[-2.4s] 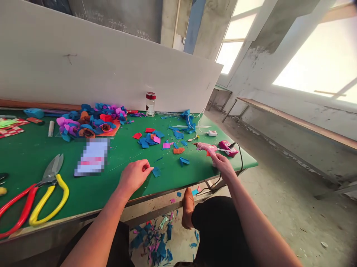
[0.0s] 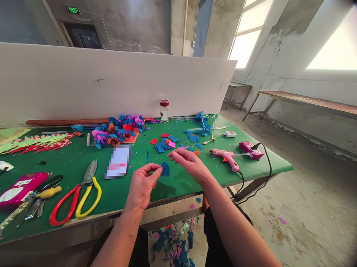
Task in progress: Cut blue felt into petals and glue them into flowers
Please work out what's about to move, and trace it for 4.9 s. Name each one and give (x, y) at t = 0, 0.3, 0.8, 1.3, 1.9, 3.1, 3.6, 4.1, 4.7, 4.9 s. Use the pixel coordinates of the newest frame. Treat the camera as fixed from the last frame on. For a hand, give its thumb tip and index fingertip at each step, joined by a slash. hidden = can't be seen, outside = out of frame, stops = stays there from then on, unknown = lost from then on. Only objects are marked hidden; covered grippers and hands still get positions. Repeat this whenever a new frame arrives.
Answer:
blue felt petal: (165, 169) (166, 166) (176, 155) (173, 157) (174, 158) (170, 156) (171, 155) (162, 163) (159, 162) (159, 162)
thin wire stem with blue tip: (148, 165) (148, 163) (157, 166) (165, 173) (168, 173) (167, 171) (170, 172) (166, 185) (162, 178) (162, 179)
left hand: (164, 168)/(162, 170) (163, 166)/(161, 168) (162, 165)/(163, 167) (171, 170)/(169, 174) (174, 172)/(171, 175) (173, 170)/(170, 174) (161, 164)/(162, 165) (161, 167)/(162, 169) (159, 165)/(158, 167) (160, 166)/(158, 167)
right hand: (172, 156)/(169, 161) (168, 163)/(169, 166) (177, 152)/(178, 157) (174, 154)/(176, 159) (175, 154)/(177, 159) (171, 160)/(171, 158) (170, 164)/(172, 155) (163, 171)/(165, 162) (158, 171)/(162, 170) (158, 168)/(162, 172)

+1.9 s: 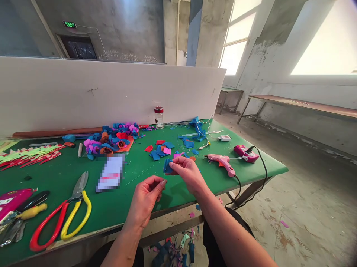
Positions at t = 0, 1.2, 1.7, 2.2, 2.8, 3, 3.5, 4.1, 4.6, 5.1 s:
blue felt petal: (168, 167) (164, 165) (165, 164) (156, 173) (153, 172) (153, 172) (155, 170) (152, 171) (149, 170) (147, 171)
thin wire stem with blue tip: (162, 183) (161, 182) (165, 182) (161, 197) (156, 189) (156, 190) (158, 186) (158, 187) (155, 183) (154, 184)
left hand: (169, 182)/(166, 185) (167, 180)/(165, 184) (155, 174)/(157, 174) (154, 177)/(156, 179) (153, 175)/(152, 177) (154, 176)/(152, 177) (154, 175)/(154, 175) (155, 177)/(154, 178) (153, 177)/(151, 178) (153, 177)/(150, 179)
right hand: (169, 163)/(171, 167) (165, 170)/(165, 166) (164, 173)/(167, 164) (156, 182)/(160, 172) (151, 183)/(156, 181) (151, 179)/(156, 182) (155, 176)/(158, 179) (154, 178)/(158, 181) (153, 181)/(154, 179) (153, 183)/(153, 180)

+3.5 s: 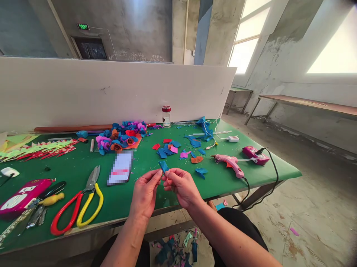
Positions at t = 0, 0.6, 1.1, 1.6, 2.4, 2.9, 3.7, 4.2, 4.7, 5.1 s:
blue felt petal: (163, 166) (161, 167) (158, 166) (157, 166) (161, 164) (160, 167) (159, 170) (155, 170) (156, 172) (159, 164)
left hand: (163, 171)/(163, 171) (164, 173)/(162, 174) (162, 173)/(160, 174) (162, 172)/(159, 175) (159, 171)/(158, 170) (162, 173)/(162, 172) (163, 176)/(164, 178) (161, 175)/(160, 180) (163, 178)/(162, 184) (156, 175)/(160, 172)
right hand: (165, 172)/(166, 175) (163, 173)/(167, 177) (163, 177)/(163, 175) (163, 178)/(162, 176) (164, 176)/(163, 178) (162, 180)/(162, 183) (163, 184)/(162, 187) (163, 184)/(162, 186) (164, 189)/(163, 192) (165, 179)/(164, 183)

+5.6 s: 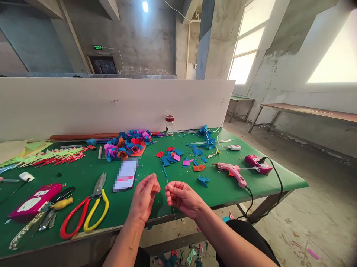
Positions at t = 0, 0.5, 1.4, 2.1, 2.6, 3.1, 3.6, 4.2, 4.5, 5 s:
blue felt petal: (164, 170) (162, 174) (177, 190) (175, 184) (175, 185) (172, 179) (174, 181) (164, 177) (163, 180) (163, 181)
thin wire stem with blue tip: (169, 190) (166, 190) (172, 197) (171, 193) (172, 193) (169, 187) (172, 189) (169, 191) (168, 194) (168, 195)
left hand: (158, 176)/(155, 189) (166, 183)/(167, 183) (179, 198)/(178, 196) (176, 192)/(175, 193) (176, 193)/(175, 193) (173, 188)/(171, 190) (179, 190)/(174, 190) (169, 184)/(167, 187) (163, 181)/(166, 182) (162, 183)/(166, 188)
right hand: (170, 187)/(168, 191) (167, 191)/(164, 197) (181, 187)/(180, 188) (189, 171)/(185, 173) (174, 184)/(176, 186) (169, 188)/(171, 182) (171, 184)/(172, 182) (167, 195)/(167, 199) (166, 199)/(168, 204) (168, 201)/(170, 207)

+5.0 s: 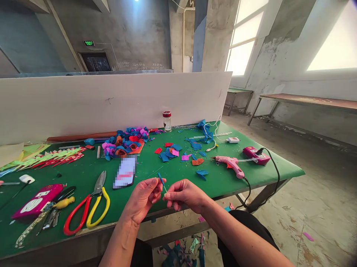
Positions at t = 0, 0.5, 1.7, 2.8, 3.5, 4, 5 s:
blue felt petal: (160, 177) (159, 178) (172, 152) (164, 153) (159, 155) (158, 157) hidden
thin wire stem with blue tip: (166, 191) (164, 193) (175, 166) (167, 165) (162, 167) (163, 176) (166, 166)
blue felt scrap: (202, 174) (202, 174) (203, 169) (195, 145) stops
blue felt petal: (202, 154) (202, 154) (202, 154) (202, 154) (192, 151) (180, 175) (183, 176)
left hand: (159, 179)/(164, 183) (165, 184)/(165, 188) (183, 162)/(183, 167) (179, 166)/(181, 171) (177, 167)/(178, 168) (180, 172)/(174, 176) (186, 175)/(179, 176)
right hand: (166, 196)/(168, 201) (165, 197)/(168, 202) (210, 166)/(208, 171) (204, 150)/(201, 149) (192, 149)/(192, 151) (185, 165)/(182, 169) (218, 160)/(219, 163)

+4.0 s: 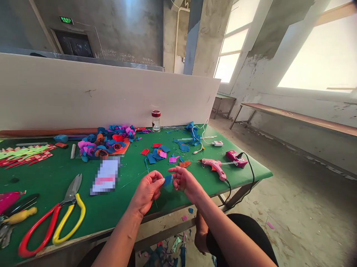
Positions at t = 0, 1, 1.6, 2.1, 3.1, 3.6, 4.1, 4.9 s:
pink hot glue gun: (215, 166) (215, 166) (214, 162) (193, 174) (183, 179) (177, 181) stops
thin wire stem with blue tip: (151, 182) (154, 171) (150, 173) (148, 184) (158, 178) stops
blue felt petal: (168, 180) (171, 181) (166, 186) (160, 190) stops
left hand: (168, 178)/(162, 182) (174, 180)/(167, 181) (165, 185)/(159, 185) (159, 190)/(155, 190) (159, 188)/(159, 189) stops
right hand: (174, 170)/(171, 173) (205, 165)/(206, 167) (213, 168)/(217, 170) (198, 176)/(193, 182) unknown

